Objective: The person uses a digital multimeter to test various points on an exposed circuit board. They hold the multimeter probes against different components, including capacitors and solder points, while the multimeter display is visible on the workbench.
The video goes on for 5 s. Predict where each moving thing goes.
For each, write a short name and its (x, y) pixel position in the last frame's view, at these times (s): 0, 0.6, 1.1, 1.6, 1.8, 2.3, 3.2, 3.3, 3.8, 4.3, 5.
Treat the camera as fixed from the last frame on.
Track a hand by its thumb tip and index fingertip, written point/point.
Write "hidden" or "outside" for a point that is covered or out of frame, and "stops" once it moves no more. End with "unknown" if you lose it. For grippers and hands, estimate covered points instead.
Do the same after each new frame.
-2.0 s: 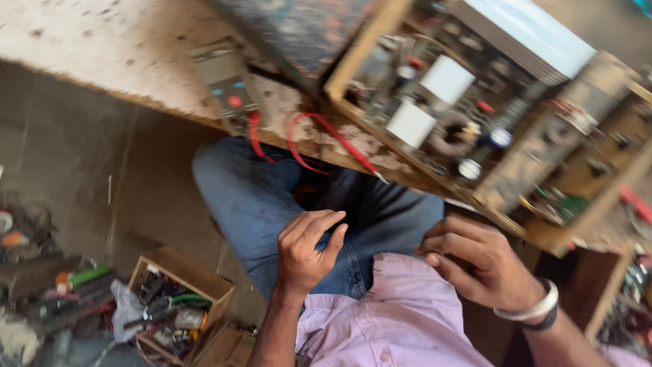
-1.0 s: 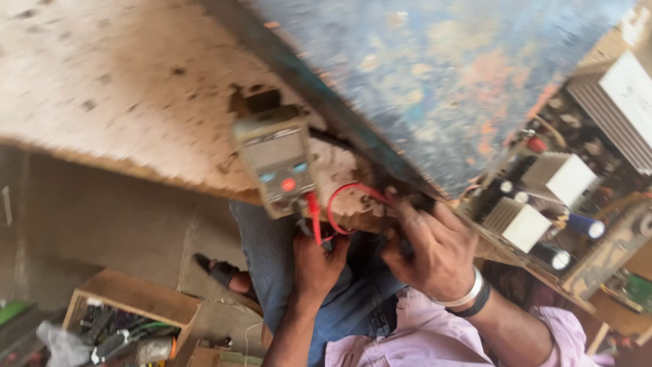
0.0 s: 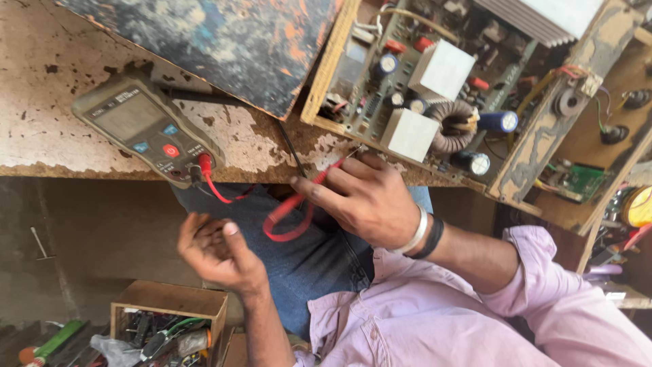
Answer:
red multimeter probe: (328, 173) (310, 217) (320, 319) (431, 264) (497, 149) (464, 42) (459, 58) (454, 66) (456, 84) (460, 98) (465, 112)
black multimeter probe: (204, 98) (207, 114) (277, 201) (235, 219) (261, 224) (310, 217) (330, 204) (332, 203) (315, 211) (322, 204) (314, 206)
left hand: (226, 224)/(191, 216) (222, 246)/(214, 240) (316, 224)/(272, 198) (238, 245)/(224, 195) (266, 262)/(239, 195) (322, 221)/(311, 187) (347, 180)/(329, 176) (344, 173)/(324, 167) (341, 192)/(325, 180) (352, 181)/(335, 171) (332, 181)/(327, 169)
right hand: (325, 198)/(299, 179) (305, 214)/(295, 205) (322, 338)/(312, 340) (452, 344)/(431, 302) (502, 217)/(486, 209) (443, 60)/(408, 67) (394, 108)/(382, 79) (394, 111)/(388, 83) (394, 120)/(390, 103) (383, 141)/(383, 119) (384, 152)/(387, 126)

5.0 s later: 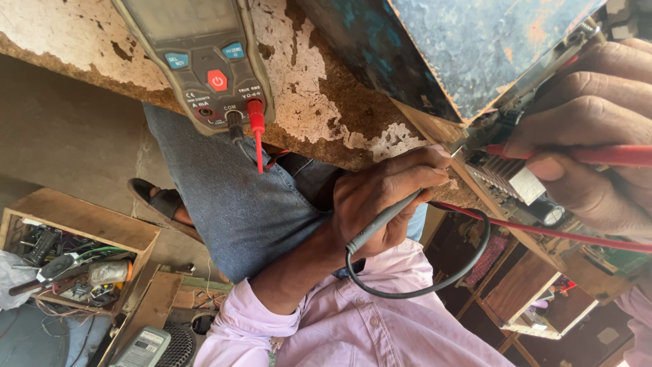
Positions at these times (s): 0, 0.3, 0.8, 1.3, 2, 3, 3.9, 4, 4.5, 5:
red multimeter probe: (581, 154) (575, 161) (571, 164) (561, 151) (563, 163) (552, 152) (547, 172) (547, 170) (534, 178) (530, 208)
black multimeter probe: (397, 207) (399, 211) (403, 216) (403, 216) (401, 217) (410, 216) (399, 211) (399, 209) (408, 209) (416, 220)
left hand: (431, 184)/(433, 168) (431, 187)/(433, 175) (439, 190)/(436, 178) (442, 196)/(438, 180) (441, 200)/(436, 176) (442, 203)/(438, 175) (428, 189)/(431, 170) (426, 185)/(431, 173) (443, 181)/(442, 170) (458, 193)/(451, 180)
right hand: (529, 178)/(524, 142) (515, 185)/(510, 151) (506, 182)/(504, 151) (498, 172)/(494, 139) (496, 167)/(496, 144) (509, 165)/(506, 142) (484, 162)/(481, 144) (486, 161)/(484, 146) (513, 193)/(518, 152) (520, 213)/(534, 170)

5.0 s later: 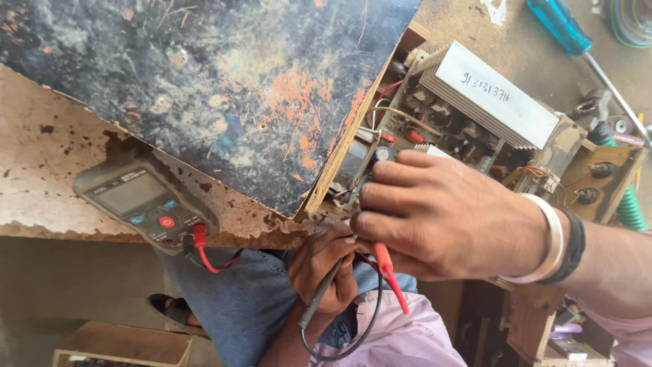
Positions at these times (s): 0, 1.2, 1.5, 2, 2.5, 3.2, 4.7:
red multimeter probe: (381, 255) (417, 197) (412, 200) (442, 184) (422, 185) (426, 177) (417, 168)
black multimeter probe: (326, 280) (328, 270) stops
right hand: (380, 259)/(372, 229) (392, 201)/(375, 187) (387, 198)/(372, 186) (394, 183)/(381, 175) (386, 189)/(379, 177) (379, 175)/(371, 173) (375, 170)/(369, 164)

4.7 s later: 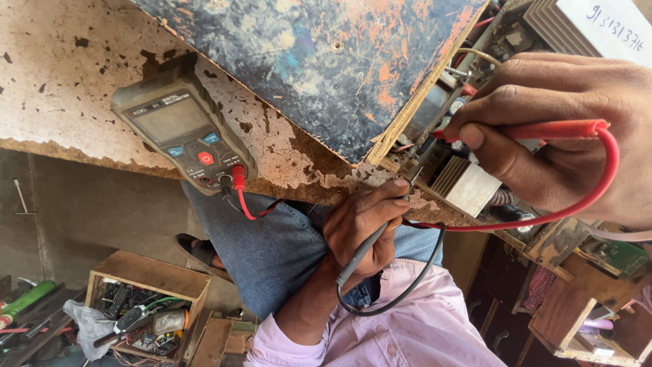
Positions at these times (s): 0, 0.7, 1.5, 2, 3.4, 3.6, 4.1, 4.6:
red multimeter probe: (522, 131) (529, 115) (508, 137) (504, 145) (508, 130) (505, 129) (502, 128) (507, 154)
black multimeter probe: (373, 236) (371, 237) (366, 236) (398, 238) (388, 233) stops
left hand: (402, 212)/(395, 202) (398, 212)/(391, 202) (393, 210)/(388, 200) (407, 198)/(410, 185) (402, 211)/(405, 183) (399, 199)/(405, 177) (398, 204)/(407, 180) (393, 206)/(408, 180)
right hand: (461, 130)/(455, 121) (466, 123)/(455, 117) (454, 140)/(447, 128) (451, 146)/(442, 135) (463, 139)/(455, 122) (443, 133)/(438, 117) (454, 135)/(447, 122) (451, 148)/(445, 150)

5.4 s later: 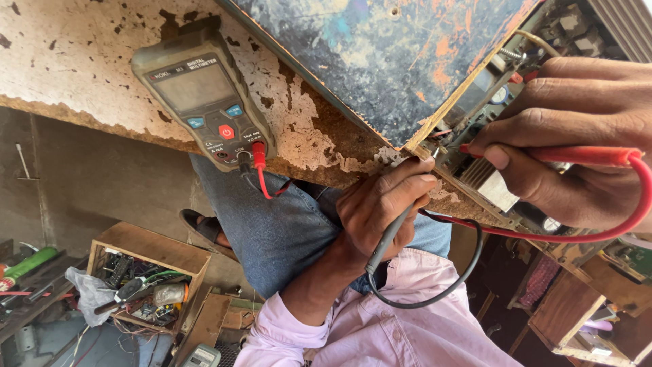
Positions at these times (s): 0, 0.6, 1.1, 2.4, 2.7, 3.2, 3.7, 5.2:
red multimeter probe: (550, 154) (552, 154) (553, 155) (549, 148) (547, 145) (573, 160) (598, 132) (540, 163)
black multimeter probe: (397, 221) (399, 223) (400, 223) (400, 222) (400, 222) (398, 224) (399, 226) (416, 226)
left hand: (432, 190)/(422, 178) (423, 188)/(427, 183) (426, 189)/(426, 185) (422, 185)/(427, 180) (419, 196)/(424, 179) (422, 187)/(428, 183) (429, 191)/(427, 184) (444, 201)/(443, 183)
right hand: (492, 144)/(481, 142) (490, 157)/(483, 143) (491, 156)/(482, 146) (502, 155)/(495, 135) (503, 154)/(498, 136) (527, 154)/(514, 143) (559, 127)/(547, 115) (490, 141)/(477, 124)

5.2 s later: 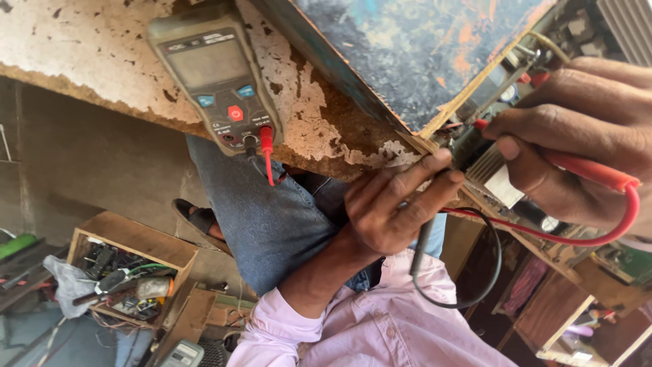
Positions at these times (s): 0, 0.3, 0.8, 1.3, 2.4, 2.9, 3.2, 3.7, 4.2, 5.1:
red multimeter probe: (558, 158) (556, 155) (559, 153) (566, 153) (617, 137) (611, 134) outside outside outside outside
black multimeter probe: (428, 219) (419, 206) (432, 208) (434, 208) (426, 213) (426, 212) (435, 209) (451, 219) (469, 270) outside
left hand: (456, 196)/(458, 177) (455, 185)/(448, 164) (456, 183)/(459, 157) (449, 179)/(459, 156) (449, 194)/(450, 167) (448, 191)/(452, 166) (450, 190)/(459, 170) (469, 215)/(458, 183) (486, 274)/(469, 239) outside
right hand: (508, 135)/(496, 119) (498, 132)/(491, 123) (499, 135)/(493, 121) (506, 131)/(495, 121) (544, 116)/(546, 112) (540, 117)/(535, 109) (608, 131)/(593, 118) outside outside outside

